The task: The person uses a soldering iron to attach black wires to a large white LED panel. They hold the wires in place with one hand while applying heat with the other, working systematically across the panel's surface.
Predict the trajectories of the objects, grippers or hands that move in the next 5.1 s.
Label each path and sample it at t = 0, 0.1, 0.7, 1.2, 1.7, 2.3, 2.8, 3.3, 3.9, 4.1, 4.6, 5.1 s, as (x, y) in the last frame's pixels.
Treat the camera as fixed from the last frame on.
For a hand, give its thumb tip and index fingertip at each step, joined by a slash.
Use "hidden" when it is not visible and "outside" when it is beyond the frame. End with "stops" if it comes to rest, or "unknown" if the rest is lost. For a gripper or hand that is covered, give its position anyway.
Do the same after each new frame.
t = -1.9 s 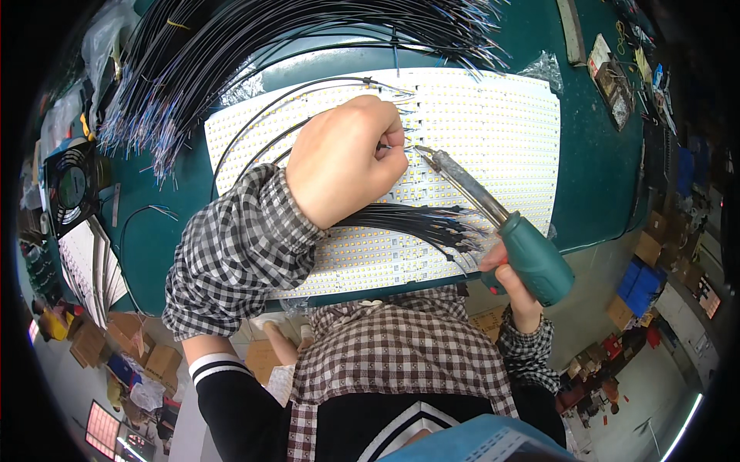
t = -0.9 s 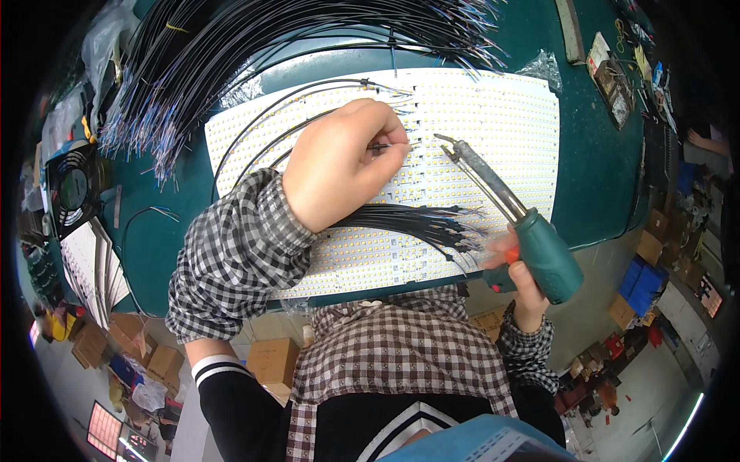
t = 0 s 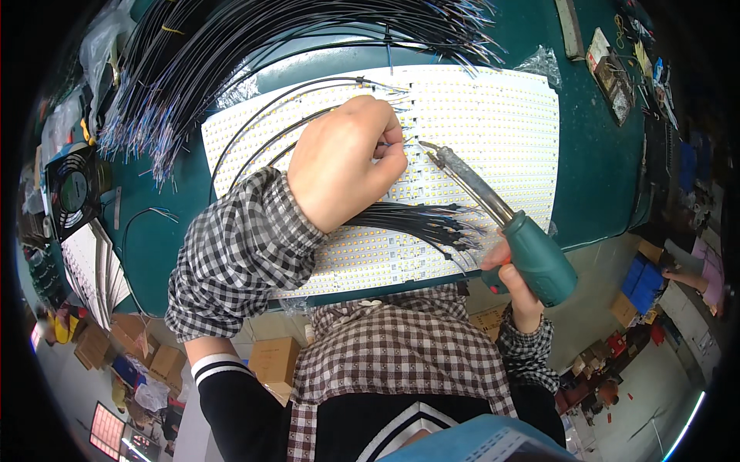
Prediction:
green soldering gun: (515, 225) (513, 224) (509, 224) (517, 223) (556, 224) (558, 221) (550, 219) (539, 225) (531, 230) (531, 230) (514, 235) (507, 233)
black cable with stripped leads: (279, 156) (279, 157) (278, 156) (280, 155) (280, 173) stops
black cable with stripped leads: hidden hidden hidden hidden (304, 210) (294, 213) (375, 163) (373, 166) (380, 170) stops
left hand: (392, 147)/(385, 143) (391, 146)/(386, 139) (392, 147)/(387, 140) (390, 146)/(387, 140) (408, 222)/(416, 207) (401, 189)/(406, 177) (375, 166)/(376, 159) (386, 160)/(383, 155) (390, 164)/(384, 160) (391, 164)/(385, 160) (390, 164)/(384, 160) (395, 168)/(386, 160)
right hand: (489, 268)/(501, 232) (485, 268)/(500, 232) (481, 268)/(498, 230) (501, 266)/(502, 221) (543, 265)/(533, 222) (547, 263)/(536, 220) (539, 262)/(529, 218) (528, 269)/(519, 222) (515, 275)/(509, 230) (515, 275)/(508, 230) (496, 279)/(497, 239) (479, 277)/(493, 242)

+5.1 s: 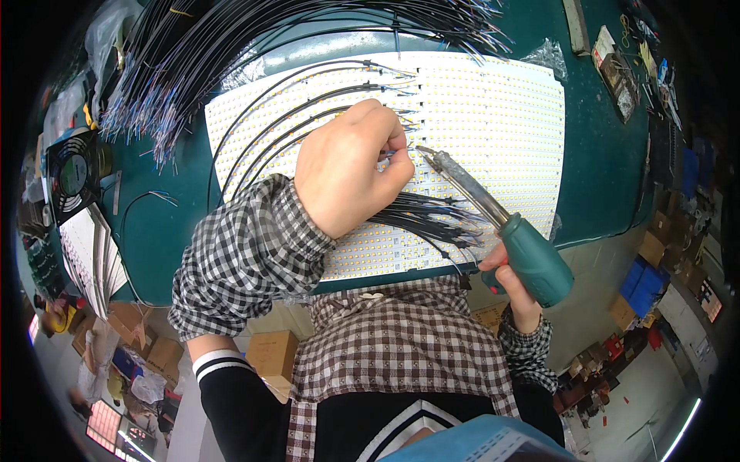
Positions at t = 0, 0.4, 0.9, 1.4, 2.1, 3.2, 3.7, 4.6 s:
green soldering gun: (511, 226) (521, 226) (531, 223) (524, 226) (513, 227) (568, 230) (557, 220) (566, 162)
black cable with stripped leads: (383, 156) (382, 156) (382, 150) (387, 153) (388, 154) (308, 172) (308, 172) hidden
black cable with stripped leads: hidden hidden hidden hidden hidden (304, 201) (284, 191) hidden
left hand: (399, 154)/(390, 146) (399, 154)/(390, 146) (402, 148)/(393, 143) (401, 151)/(394, 144) (396, 149)/(394, 144) (415, 211)/(415, 204) (389, 180)/(388, 175) (417, 146)/(409, 131)
right hand: (482, 271)/(497, 235) (502, 270)/(501, 224) (513, 266)/(508, 223) (506, 269)/(504, 226) (486, 270)/(502, 234) (552, 271)/(546, 225) (542, 259)/(535, 215) (553, 203)/(535, 204)

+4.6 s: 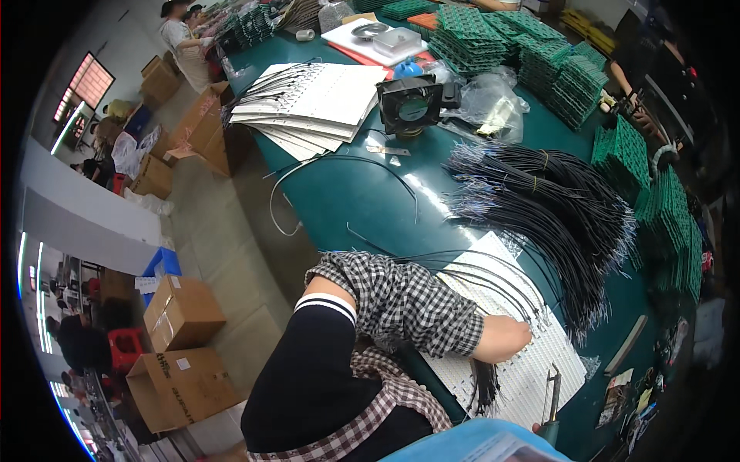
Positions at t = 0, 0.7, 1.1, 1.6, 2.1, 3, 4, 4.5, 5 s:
green soldering gun: (550, 425) (524, 440) (528, 435) (545, 430) (525, 435) (510, 442) (495, 438) (507, 438) (510, 441)
black cable with stripped leads: hidden (472, 303) (468, 296) hidden hidden (505, 344) stops
right hand: (523, 442)/(509, 438) (507, 451)/(513, 434) (508, 449)/(515, 433) (521, 445)/(509, 434) (506, 448)/(515, 433) (492, 454)/(497, 436) (465, 444)/(485, 435) (488, 448)/(494, 432) (491, 451)/(496, 435)

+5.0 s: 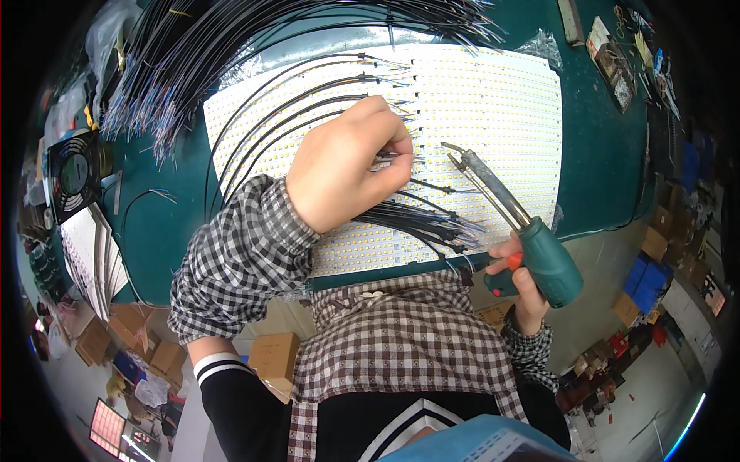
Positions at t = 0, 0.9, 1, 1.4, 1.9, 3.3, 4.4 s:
green soldering gun: (530, 229) (516, 234) (515, 233) (515, 233) (512, 232) (563, 232) (551, 232)
black cable with stripped leads: (380, 159) (384, 156) (384, 156) (385, 155) (386, 154) (301, 167) (301, 167)
black cable with stripped leads: hidden hidden hidden hidden hidden (319, 175) (285, 179)
right hand: (516, 272)/(509, 228) (490, 277)/(499, 245) (487, 277)/(498, 243) (488, 277)/(501, 237) (485, 275)/(497, 239) (546, 274)/(537, 228) (535, 272)/(527, 227)

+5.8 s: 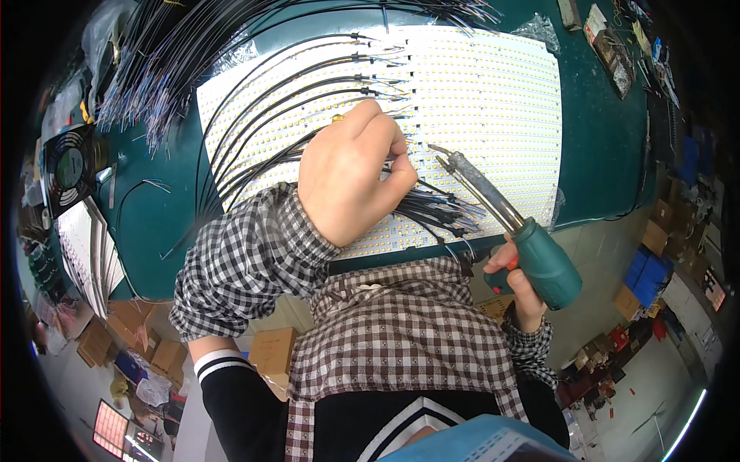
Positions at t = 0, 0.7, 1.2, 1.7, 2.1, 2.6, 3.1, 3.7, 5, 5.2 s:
green soldering gun: (525, 230) (515, 232) (511, 230) (507, 229) (512, 230) (510, 229) (513, 230) (527, 226) (505, 230) (512, 231)
right hand: (511, 275)/(507, 226) (488, 274)/(500, 234) (483, 274)/(497, 233) (481, 273)/(495, 232) (485, 274)/(501, 230) (484, 271)/(500, 231) (486, 272)/(501, 230) (511, 269)/(506, 221) (480, 275)/(492, 238) (484, 275)/(497, 233)

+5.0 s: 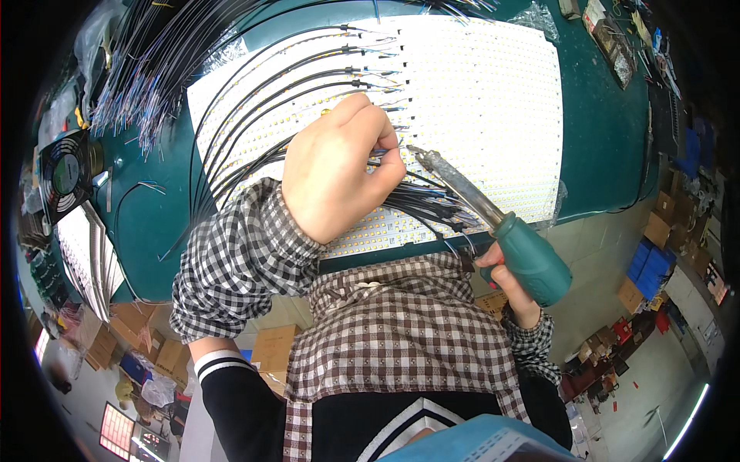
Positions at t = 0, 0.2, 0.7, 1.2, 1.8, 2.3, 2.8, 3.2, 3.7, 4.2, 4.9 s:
green soldering gun: (505, 225) (512, 226) (526, 222) (526, 224) (519, 225) (516, 226) (532, 224) (536, 223) (525, 224) (512, 225) (508, 226)
right hand: (480, 272)/(492, 233) (484, 272)/(497, 228) (514, 266)/(507, 215) (514, 267)/(509, 216) (496, 270)/(502, 232) (488, 269)/(498, 235) (513, 270)/(508, 221) (517, 269)/(508, 220) (506, 269)/(508, 222) (486, 269)/(498, 231) (481, 272)/(488, 240)

